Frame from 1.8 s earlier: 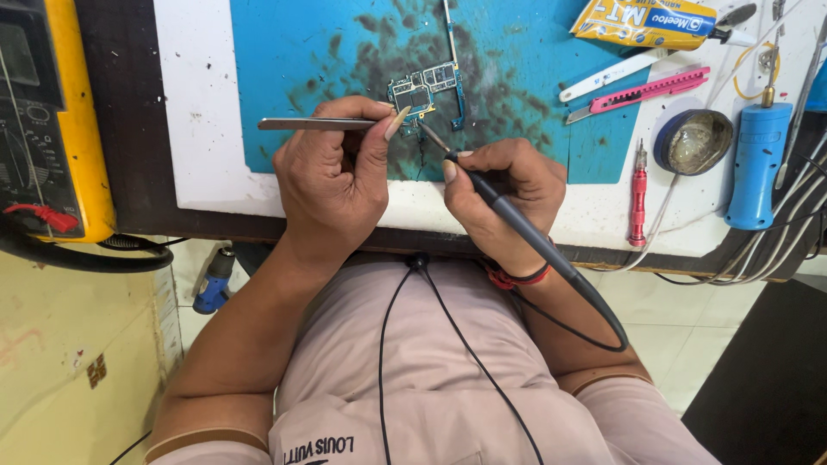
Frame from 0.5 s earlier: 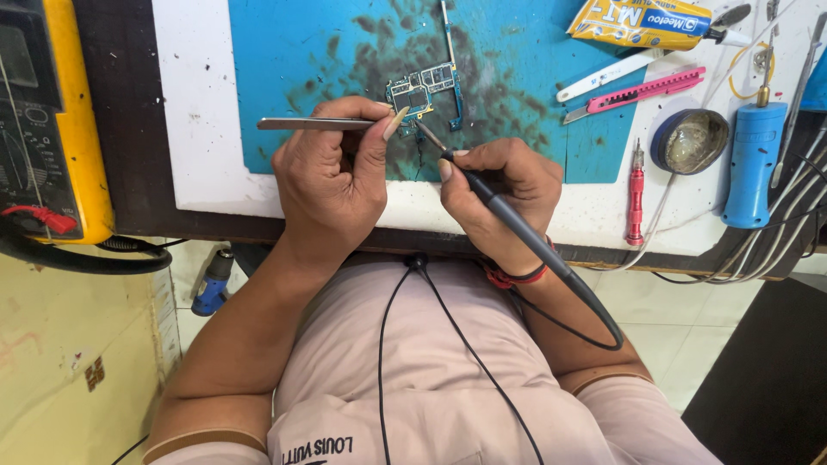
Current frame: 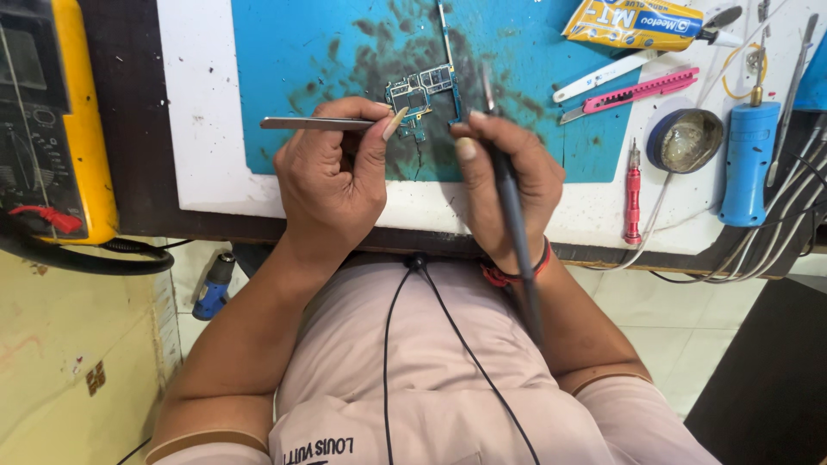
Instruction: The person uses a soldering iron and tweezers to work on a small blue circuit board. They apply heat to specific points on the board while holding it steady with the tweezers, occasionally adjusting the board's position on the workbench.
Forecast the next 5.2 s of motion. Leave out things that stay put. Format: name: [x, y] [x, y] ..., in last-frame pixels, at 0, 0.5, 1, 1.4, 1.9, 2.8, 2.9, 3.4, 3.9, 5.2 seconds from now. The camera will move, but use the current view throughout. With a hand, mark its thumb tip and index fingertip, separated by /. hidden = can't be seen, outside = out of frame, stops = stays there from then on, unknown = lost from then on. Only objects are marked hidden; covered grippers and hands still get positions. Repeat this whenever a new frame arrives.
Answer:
dark grey soldering iron: [509, 196] [465, 149] [475, 152] [458, 146] [460, 158] [516, 185] [510, 190] stops
metal tweezers: [331, 124] [289, 143] [297, 149] [297, 145] [306, 134] [328, 124] stops
small blue circuit board: [423, 90] [427, 89] [421, 98] [428, 94] [420, 110] [405, 136] stops
left hand: [389, 117]/[380, 109] [359, 131]/[341, 115] [361, 127]/[351, 123] [363, 120]/[352, 115] [378, 124]/[364, 110] [386, 115]/[375, 102] stops
right hand: [463, 144]/[480, 119] [395, 130]/[478, 50] [422, 135]/[475, 80] [440, 121]/[471, 72] [450, 114]/[485, 78] [468, 129]/[476, 106] [457, 141]/[469, 135] [449, 147]/[468, 148] stops

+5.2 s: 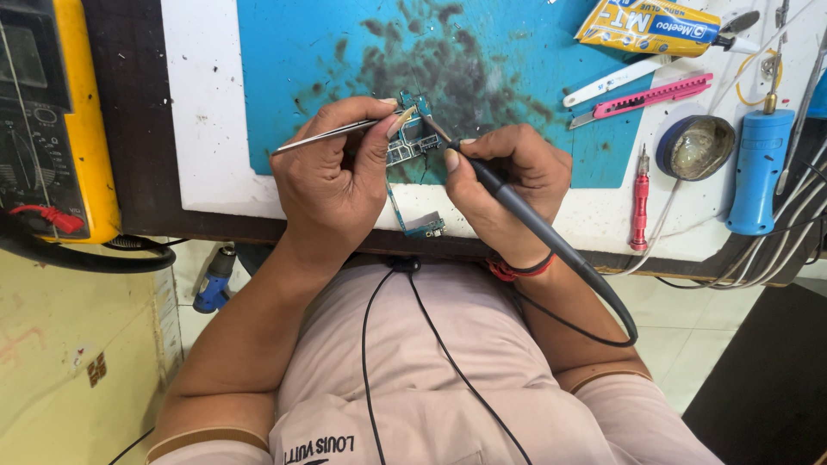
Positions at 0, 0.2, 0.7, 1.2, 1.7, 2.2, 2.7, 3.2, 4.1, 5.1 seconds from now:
dark grey soldering iron: [512, 203] [511, 203] [511, 203] [511, 204] [511, 204] [510, 202] [509, 202] [510, 202] [533, 183] [510, 189]
right hand: [452, 153]/[471, 153] [453, 155]/[470, 155] [452, 153]/[472, 153] [451, 155]/[471, 155] [452, 153]/[472, 153] [451, 152]/[471, 152] [450, 153]/[468, 153] [451, 151]/[471, 151] [462, 137]/[478, 130] [447, 142]/[467, 142]

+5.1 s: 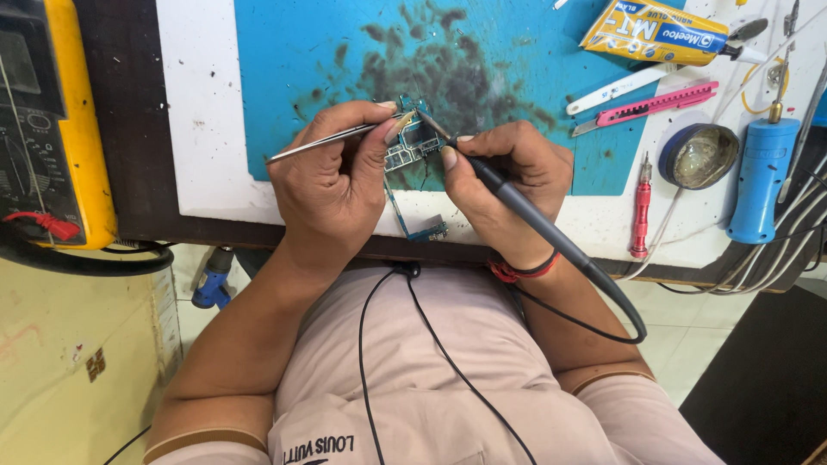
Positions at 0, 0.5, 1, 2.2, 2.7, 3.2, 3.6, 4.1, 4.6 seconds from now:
dark grey soldering iron: [513, 199] [511, 200] [511, 199] [513, 201] [515, 201] [517, 204] [522, 204] [562, 211] hidden
metal tweezers: [335, 137] [332, 138] [332, 137] [334, 136] [335, 135] [333, 136] [334, 134] [311, 130] [111, 295]
left hand: [394, 120]/[384, 106] [392, 119]/[382, 108] [392, 119]/[382, 107] [394, 119]/[384, 107] [394, 119]/[384, 107] [394, 119]/[384, 108] [394, 119]/[384, 108] [374, 116]/[363, 100] [179, 282]/[183, 257]
right hand: [450, 150]/[469, 150] [448, 151]/[468, 151] [449, 151]/[469, 148] [451, 153]/[471, 150] [452, 153]/[472, 153] [451, 155]/[473, 157] [461, 152]/[483, 152] [501, 156]/[517, 159] unknown

